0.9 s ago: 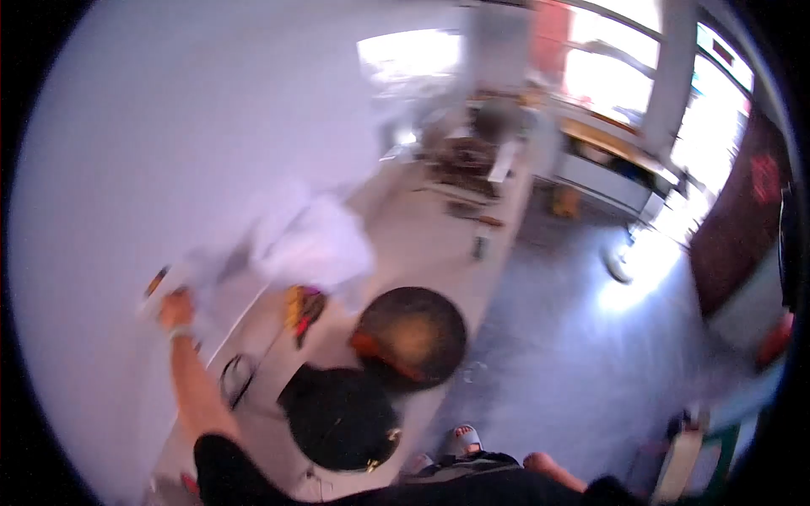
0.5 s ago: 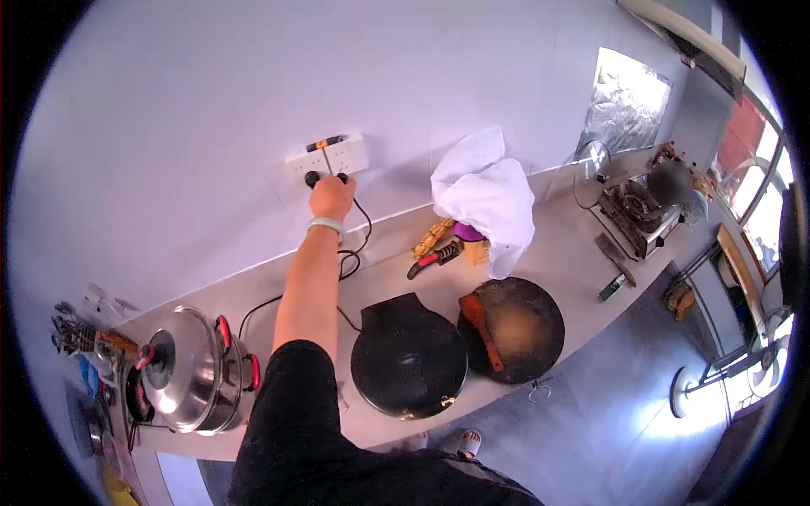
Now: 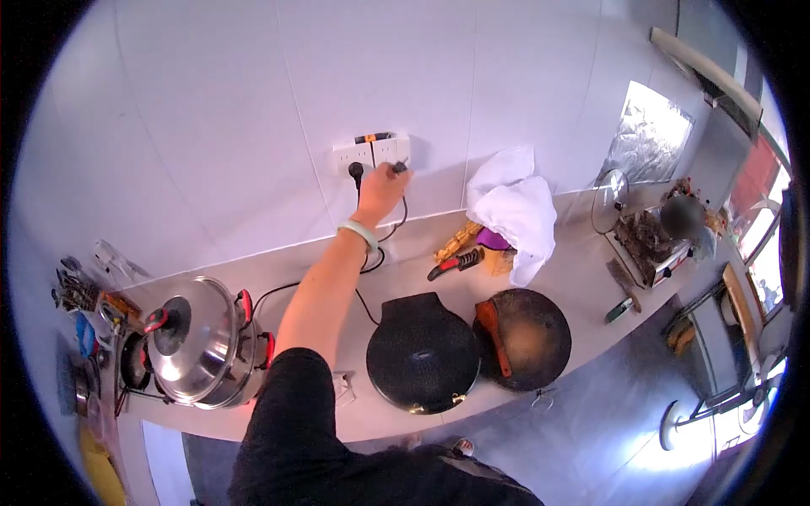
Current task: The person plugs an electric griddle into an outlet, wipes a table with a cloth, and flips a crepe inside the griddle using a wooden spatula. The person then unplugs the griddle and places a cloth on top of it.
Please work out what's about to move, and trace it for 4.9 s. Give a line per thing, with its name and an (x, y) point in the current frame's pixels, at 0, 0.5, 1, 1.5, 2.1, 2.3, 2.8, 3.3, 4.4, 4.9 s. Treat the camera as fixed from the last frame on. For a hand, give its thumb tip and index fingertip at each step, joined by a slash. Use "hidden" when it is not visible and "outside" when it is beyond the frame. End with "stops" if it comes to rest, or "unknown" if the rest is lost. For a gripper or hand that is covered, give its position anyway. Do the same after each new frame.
black griddle power plug with cord: (399, 168) (403, 131) (410, 240) (442, 259) (477, 279) stops
light blue cloth with white pattern: hidden hidden hidden (706, 242) (706, 242) (706, 242) (706, 242) (706, 242) (708, 239) (725, 223)
left hand: (407, 174)/(397, 177) (413, 143)/(406, 146) (422, 239)/(414, 243) (424, 236)/(426, 239) (590, 389)/(585, 391) (600, 391)/(598, 391) (704, 337)/(701, 337) (698, 329)/(693, 330) (706, 313)/(704, 318) (710, 330)/(707, 334)
right hand: (509, 461)/(509, 458) (496, 495)/(497, 490) outside outside outside (612, 496)/(610, 498) (642, 465)/(640, 468) (695, 403)/(693, 407) (717, 243)/(714, 244) (727, 233)/(725, 227)

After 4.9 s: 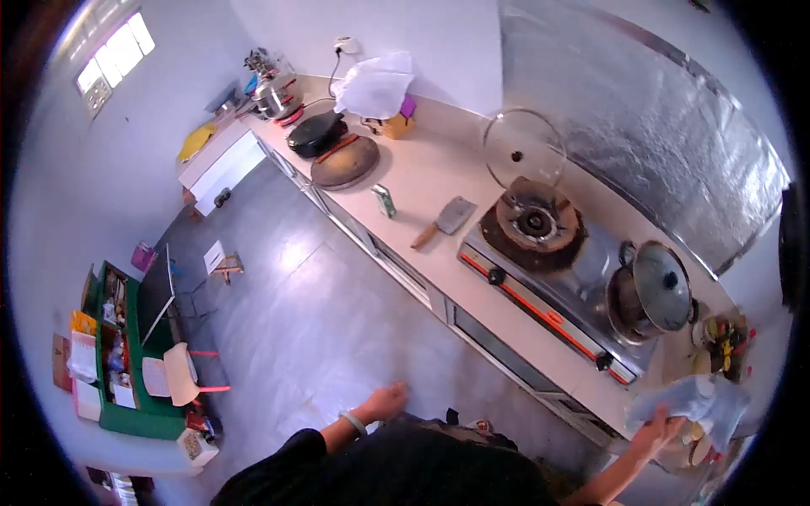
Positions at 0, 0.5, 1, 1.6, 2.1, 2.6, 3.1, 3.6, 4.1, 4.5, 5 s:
light blue cloth with white pattern: (694, 405) (339, 277) (287, 243) (271, 214) (257, 131) (307, 129) (317, 135) stops
left hand: (405, 396)/(404, 398) (304, 301)/(327, 307) (253, 244)/(259, 242) (239, 219)/(247, 219) (232, 140)/(238, 139) (288, 131)/(291, 136) (299, 138)/(301, 144) (286, 123)/(287, 124) (290, 131)/(288, 135) (291, 129)/(290, 132) (287, 122)/(291, 112)
right hand: (663, 408)/(677, 396) (323, 283)/(341, 268) (299, 227)/(303, 220) (284, 190)/(284, 190) (267, 115)/(266, 114) (325, 111)/(328, 110) (337, 116)/(341, 115) (331, 129)/(340, 128) (312, 151)/(316, 156) (309, 145)/(313, 152) (293, 165)/(295, 170)

